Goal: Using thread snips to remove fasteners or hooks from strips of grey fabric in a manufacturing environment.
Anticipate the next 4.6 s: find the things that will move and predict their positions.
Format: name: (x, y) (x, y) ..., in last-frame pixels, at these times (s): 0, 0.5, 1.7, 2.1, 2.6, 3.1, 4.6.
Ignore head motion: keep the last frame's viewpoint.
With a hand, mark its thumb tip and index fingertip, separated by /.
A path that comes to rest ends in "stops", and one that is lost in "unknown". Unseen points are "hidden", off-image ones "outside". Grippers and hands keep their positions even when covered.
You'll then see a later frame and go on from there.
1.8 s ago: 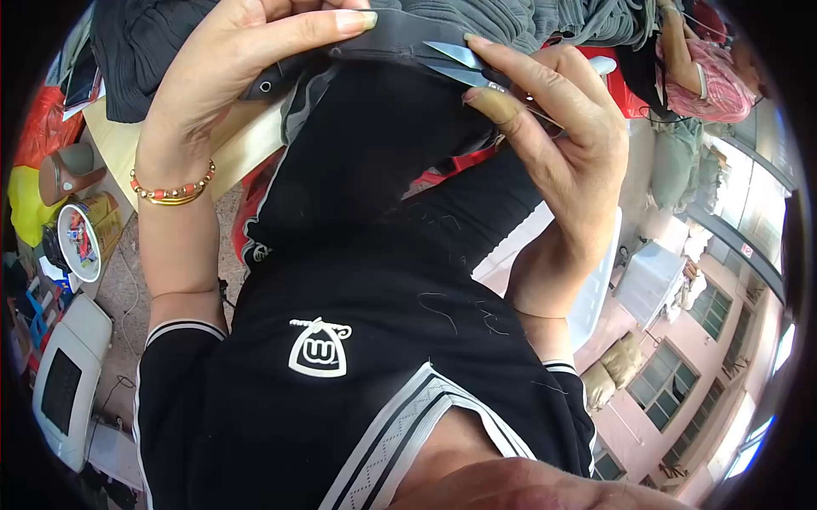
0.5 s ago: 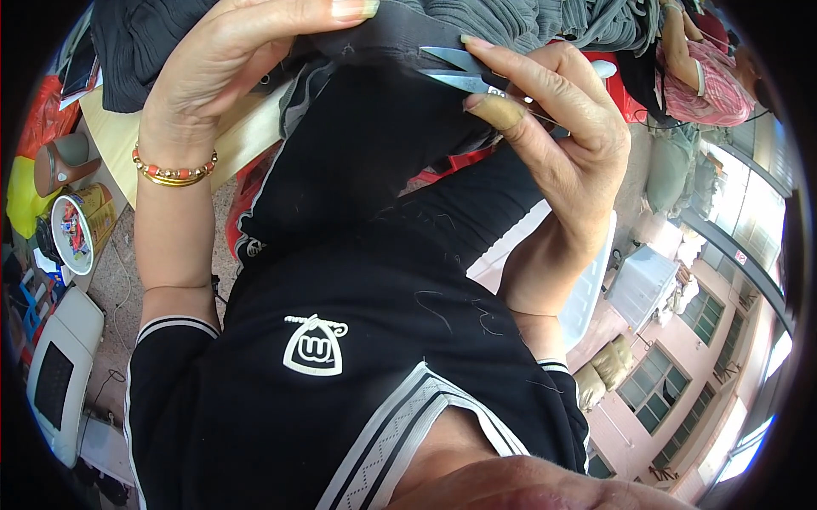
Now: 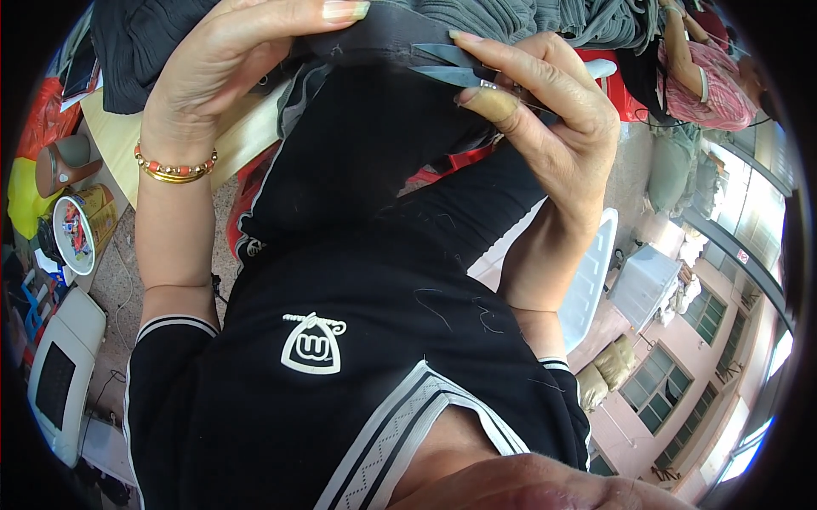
thread snips: (466, 69) (463, 66) (514, 76) (623, 153) (579, 148) (584, 142) (504, 96)
grey ribbed garment with hooks: (383, 33) (378, 35) (405, 37) (492, 55) (491, 56) (478, 49) (468, 30)
left hand: (263, 42)/(283, 31) (262, 44)/(284, 30) outside (466, 12)/(469, 12) outside (384, 5)/outside (424, 59)/(437, 53)
right hand: (463, 114)/(463, 44) (464, 107)/(460, 44) (479, 93)/(485, 50) (585, 139)/(595, 125) (560, 140)/(562, 127) (565, 139)/(565, 127) (486, 113)/(529, 67)

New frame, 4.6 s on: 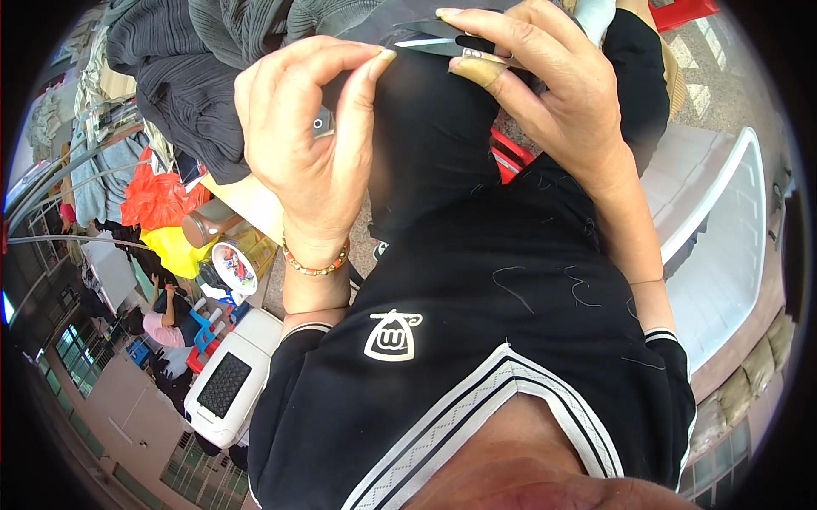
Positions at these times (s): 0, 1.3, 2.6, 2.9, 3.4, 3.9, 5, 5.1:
thread snips: (460, 45) (452, 45) (458, 21) (464, 20) (461, 26) (392, 72) (459, 23) (460, 24)
grey ribbed garment with hooks: (377, 20) (356, 53) (380, 36) (372, 39) (353, 47) (339, 52) (361, 34) (361, 34)
left hand: (376, 63)/(370, 56) (361, 101)/(344, 91) (367, 73)/(339, 46) (349, 74)/(334, 68) (322, 87)/(310, 85) (326, 102)/(310, 94) (322, 89)/(293, 57) (359, 76)/(331, 35)
right hand: (464, 69)/(451, 4) (456, 79)/(438, 15) (448, 56)/outside (458, 50)/outside (458, 53)/outside (408, 104)/(355, 51) (446, 61)/outside (447, 62)/outside

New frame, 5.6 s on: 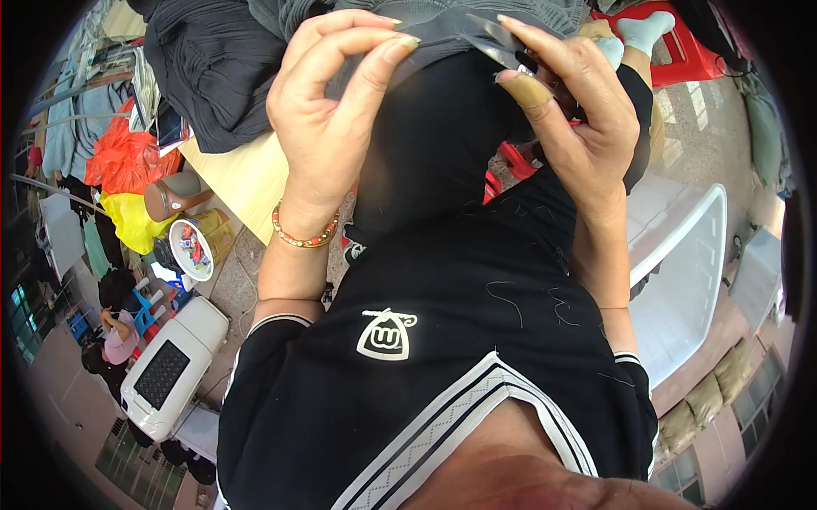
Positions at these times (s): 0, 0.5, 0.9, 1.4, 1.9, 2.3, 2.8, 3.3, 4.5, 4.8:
thread snips: (513, 54) (448, 50) (439, 53) (489, 49) (494, 54) (493, 60) (482, 57) (430, 37) (479, 47) (565, 67)
grey ribbed garment with hooks: (440, 25) (405, 13) (406, 16) (416, 22) (410, 31) (439, 17) (412, 15) outside (414, 13) (469, 17)
left hand: (396, 47)/(399, 36) (335, 42)/(343, 26) (323, 43)/(334, 26) (420, 66)/(408, 40) (343, 46)/(342, 41) (406, 49)/(407, 34) (341, 32)/(362, 20) (316, 26)/(338, 14) (262, 33)/(283, 18) (377, 44)/(363, 15)
right hand: (500, 86)/(504, 23) (453, 75)/(434, 21) (447, 71)/(429, 29) (480, 79)/(477, 23) (482, 82)/(482, 30) (483, 87)/(481, 34) (474, 84)/(471, 30) (438, 60)/(421, 6) (468, 75)/(469, 11) (534, 75)/(535, 44)

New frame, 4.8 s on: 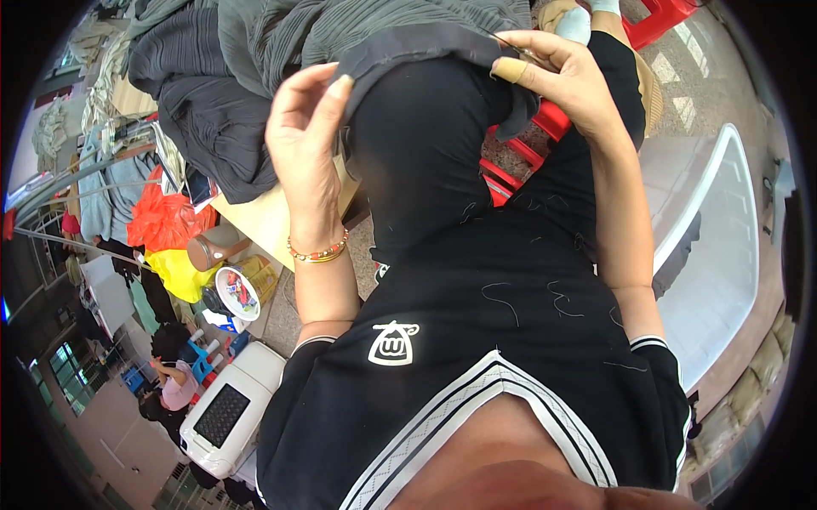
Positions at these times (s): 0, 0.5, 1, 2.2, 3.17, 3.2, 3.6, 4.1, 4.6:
thread snips: (521, 52) (580, 84) hidden hidden (644, 70) (635, 72) (614, 88) (608, 85) hidden
grey ribbed garment with hooks: (415, 38) (421, 86) (409, 86) (719, 140) hidden hidden hidden hidden hidden
left hand: (346, 86)/(329, 64) (305, 115)/(312, 101) (332, 121)/(314, 87) unknown
right hand: (495, 69)/(488, 41) (552, 86)/(558, 94) (588, 59)/(574, 68) unknown

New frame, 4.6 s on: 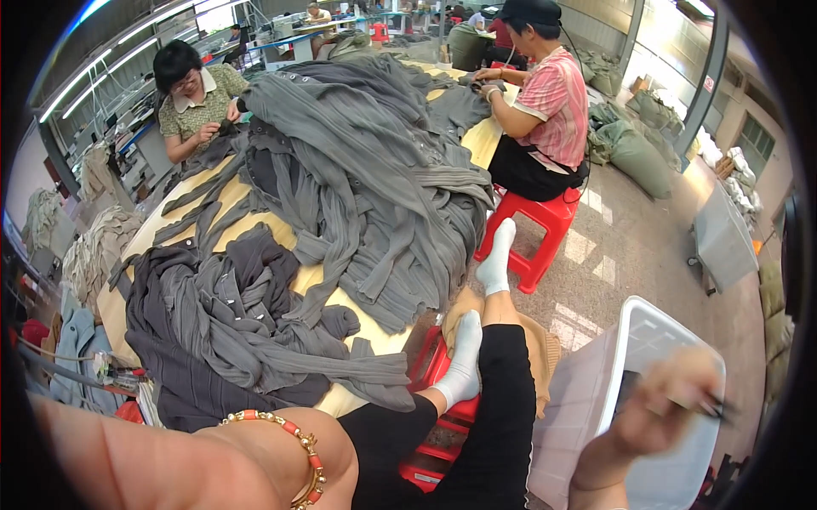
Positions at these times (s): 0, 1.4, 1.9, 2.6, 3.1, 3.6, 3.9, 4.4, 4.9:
thread snips: (705, 405) hidden hidden hidden hidden hidden hidden (656, 378) (517, 352)
grey ribbed garment with hooks and dark inside: (223, 312) (223, 312) (223, 312) (223, 312) (223, 312) (223, 312) (223, 312) (223, 312) (210, 360)
left hand: (372, 180)/(403, 163) (476, 313)/(513, 328) (484, 315)/(514, 329) (472, 313)/(503, 327) (479, 313)/(507, 326) (349, 398)/(386, 388) outside (231, 361)/(191, 345) (128, 379)/(112, 362)
right hand: (699, 387)/(693, 403) (516, 216)/(514, 206) (524, 218)/(517, 206) (511, 219)/(514, 209) (514, 217)/(515, 209) (515, 219)/(513, 209) (517, 217)/(516, 208) (651, 366)/(641, 347) (503, 349)/(493, 343)

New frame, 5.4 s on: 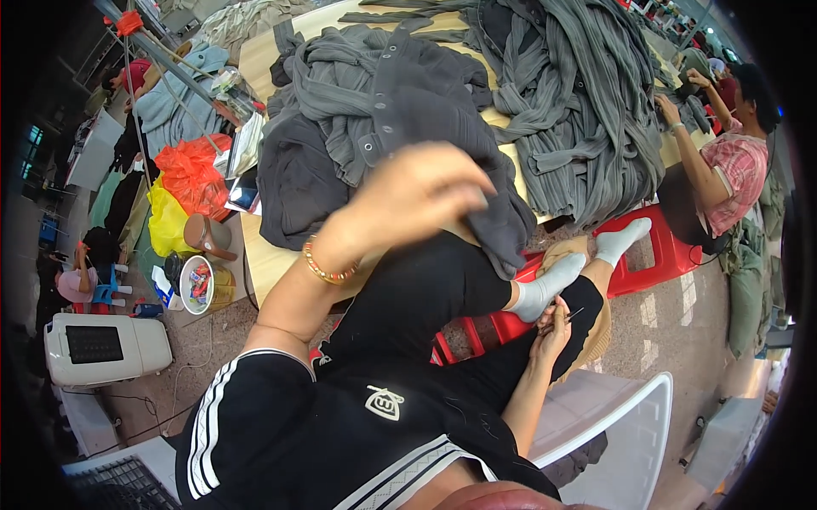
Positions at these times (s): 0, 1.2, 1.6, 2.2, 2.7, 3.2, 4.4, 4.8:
thread snips: (564, 319) (537, 305) (537, 314) (598, 318) (562, 250) (657, 236) (569, 340) (503, 324)
grey ribbed garment with hooks and dark inside: (415, 121) (460, 184) (463, 177) (465, 194) (451, 226) (498, 176) (430, 249) (431, 248)
left hand: (467, 203)/(474, 192) (481, 380)/(484, 369) (416, 86)/(409, 55) (465, 231)/(512, 223) (378, 269)/(452, 252) (358, 86)/(391, 57) (387, 252)/(390, 225) (390, 259)/(397, 246)
right hand: (561, 306)/(557, 296) (526, 303)/(507, 281) (521, 310)/(513, 292) (580, 310)/(578, 278) (523, 249)/(543, 217) (634, 221)/(637, 207) (551, 332)/(556, 316) (477, 320)/(490, 288)

